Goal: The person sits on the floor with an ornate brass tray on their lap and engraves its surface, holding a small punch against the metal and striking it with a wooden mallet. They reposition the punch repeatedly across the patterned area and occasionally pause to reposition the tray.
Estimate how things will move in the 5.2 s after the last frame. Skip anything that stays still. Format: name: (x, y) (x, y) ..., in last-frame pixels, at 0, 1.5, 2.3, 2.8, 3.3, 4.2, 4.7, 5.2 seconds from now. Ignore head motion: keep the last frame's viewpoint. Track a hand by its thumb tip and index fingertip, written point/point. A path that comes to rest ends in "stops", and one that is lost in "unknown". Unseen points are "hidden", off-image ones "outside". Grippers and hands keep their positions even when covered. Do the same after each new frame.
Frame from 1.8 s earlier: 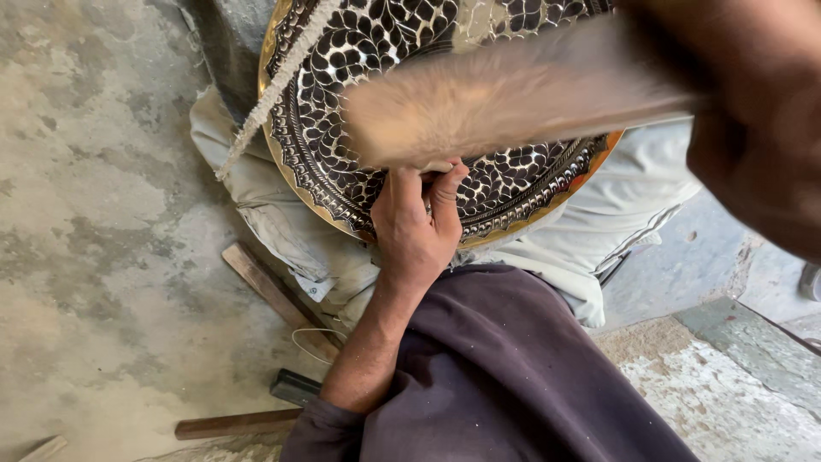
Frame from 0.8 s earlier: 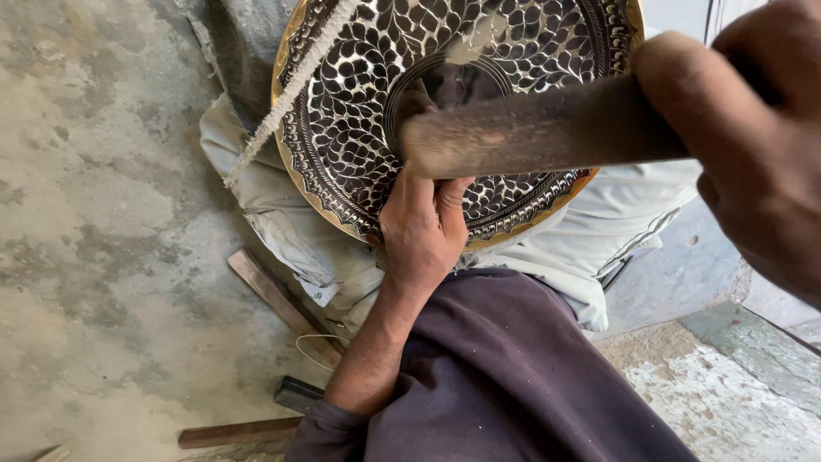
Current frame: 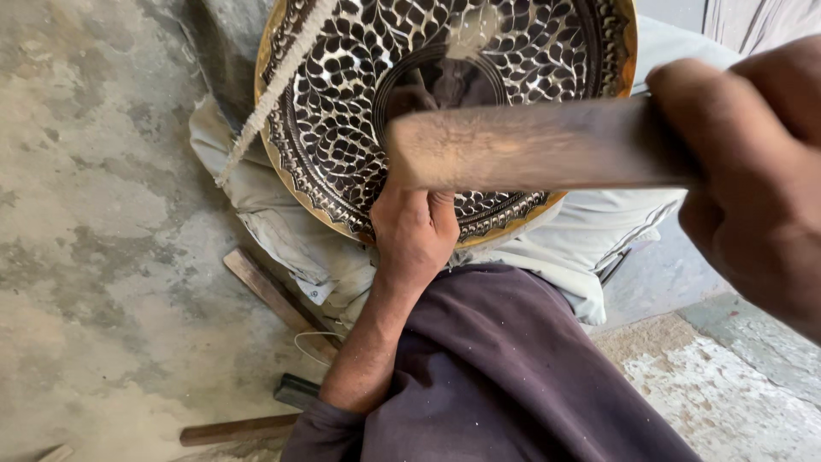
wooden mallet: (584, 144) (699, 48) (627, 84) (619, 128) (724, 74) (687, 178) (683, 188) (683, 181)
small engraving punch: hidden (471, 152) (470, 159) (471, 165) (459, 157) (311, 271) (320, 284) (368, 248)
left hand: (455, 174)/(445, 162) (480, 158)/(478, 131) (484, 161)/(473, 146) (485, 169)/(475, 144) (476, 165)/(463, 142) (341, 273)/(307, 254) (352, 284)/(311, 265) (406, 252)/(365, 229)
right hand: (701, 157)/(662, 94) (707, 102)/(690, 58) (721, 118)/(695, 71) (725, 138)/(692, 87) (674, 141)/(669, 92) (632, 193)/(656, 182) stops

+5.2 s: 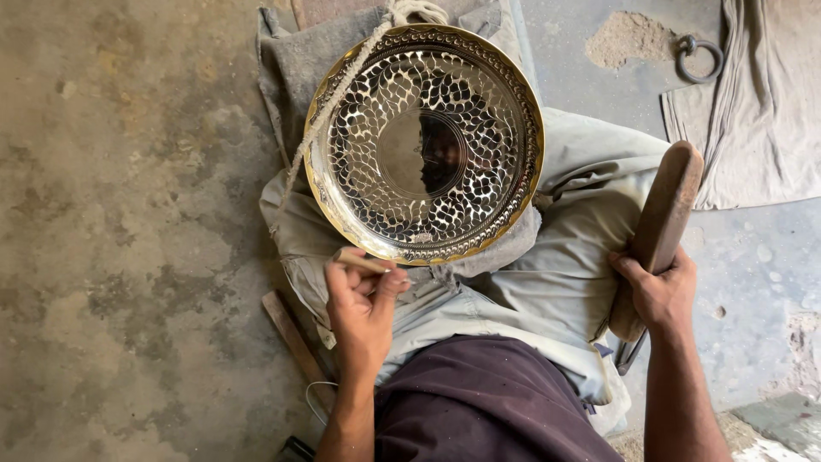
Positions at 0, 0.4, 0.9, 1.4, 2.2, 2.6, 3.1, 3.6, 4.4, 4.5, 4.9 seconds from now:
wooden mallet: (657, 239) (668, 217) (503, 132) (587, 163) (602, 154) (600, 153) (573, 194) (627, 173) (578, 197) (638, 166) (620, 188)
small engraving punch: (368, 264) (442, 205) (450, 204) (478, 200) (471, 206) (471, 206) (470, 210) (471, 209) (473, 214) stops
left hand: (397, 269)/(368, 251) (464, 215)/(446, 206) (473, 211)/(455, 210) (485, 221)/(475, 185) (479, 228)/(470, 200) (480, 227)/(472, 197) (478, 226)/(472, 196) (477, 229)/(474, 193) stops
right hand: (616, 254)/(630, 244) (627, 248)/(654, 225) (582, 133)/(551, 95) (662, 165)/(616, 129) (638, 186)/(611, 143) (638, 191)/(622, 149) (633, 213)/(621, 170) (639, 223)/(617, 174) (639, 219)/(612, 166) (641, 222)/(613, 170) (630, 225)/(621, 173)

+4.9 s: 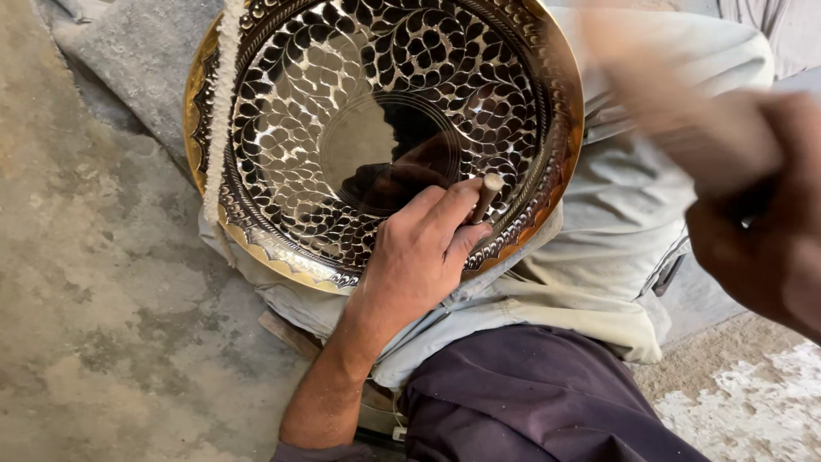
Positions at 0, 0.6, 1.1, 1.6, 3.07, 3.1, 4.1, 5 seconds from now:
wooden mallet: (699, 126) (632, 169) (641, 161) (666, 142) (625, 187) (649, 176) (700, 209) (704, 206)
small engraving punch: (485, 200) (486, 210) (487, 205) (486, 207) (485, 215) (488, 214) (471, 219) (472, 220)
left hand: (489, 229)/(482, 182) (489, 234)/(483, 196) (487, 235)/(486, 188) (485, 239)/(484, 194) (478, 244)/(483, 200) (478, 245)/(483, 201) (472, 252)/(465, 209) (467, 251)/(465, 208)
right hand: (714, 180)/(703, 104) (723, 185)/(682, 126) (676, 203)/(673, 121) (676, 208)/(678, 153) (674, 213)/(686, 150) (681, 213)/(684, 151) (672, 210)/(635, 165) (674, 218)/(672, 169)

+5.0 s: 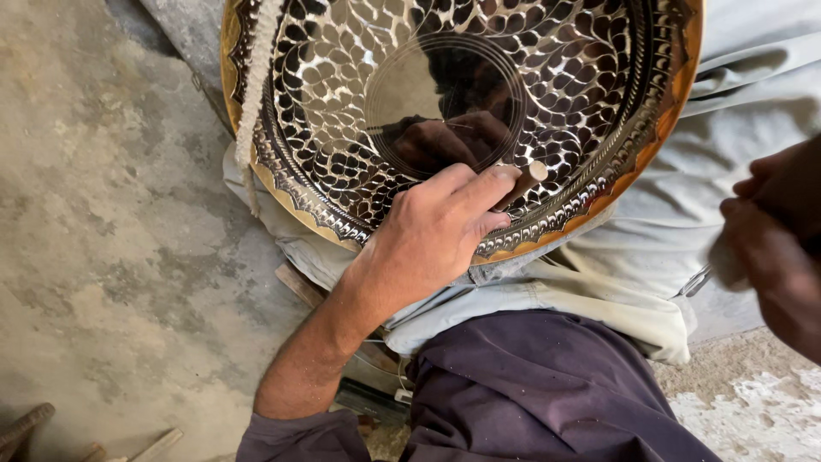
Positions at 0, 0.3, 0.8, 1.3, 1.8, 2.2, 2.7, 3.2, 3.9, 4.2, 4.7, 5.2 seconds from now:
wooden mallet: (785, 199) (784, 200) (811, 183) (785, 145) (768, 112) (774, 119) (795, 123) (812, 132) (812, 128) outside (685, 11) (540, 95)
small engraving punch: (520, 187) (519, 187) (516, 184) (439, 177) (213, 216) (274, 297) (286, 299) (302, 308) (354, 238) (388, 204) (433, 188) (430, 191)
left hand: (508, 221)/(514, 173) (507, 222)/(514, 172) (505, 219)/(511, 174) (461, 206)/(453, 171) (270, 195)/(239, 192) (284, 291)/(283, 282) (304, 282)/(310, 276) (319, 306)/(322, 287) (380, 238)/(347, 210) (422, 212)/(381, 184) (460, 193)/(431, 176) (455, 199)/(426, 185)
right hand: (744, 210)/(755, 154) (767, 214)/(740, 186) (732, 201)/(760, 159) (741, 205)/(771, 171) (703, 158)/(741, 130) (707, 156)/(742, 125) (730, 160)/(752, 120) (736, 174)/(762, 123) (741, 171)/(771, 136) (771, 152)/(805, 122) (718, 135)/(744, 27) (682, 104)/(605, 28)

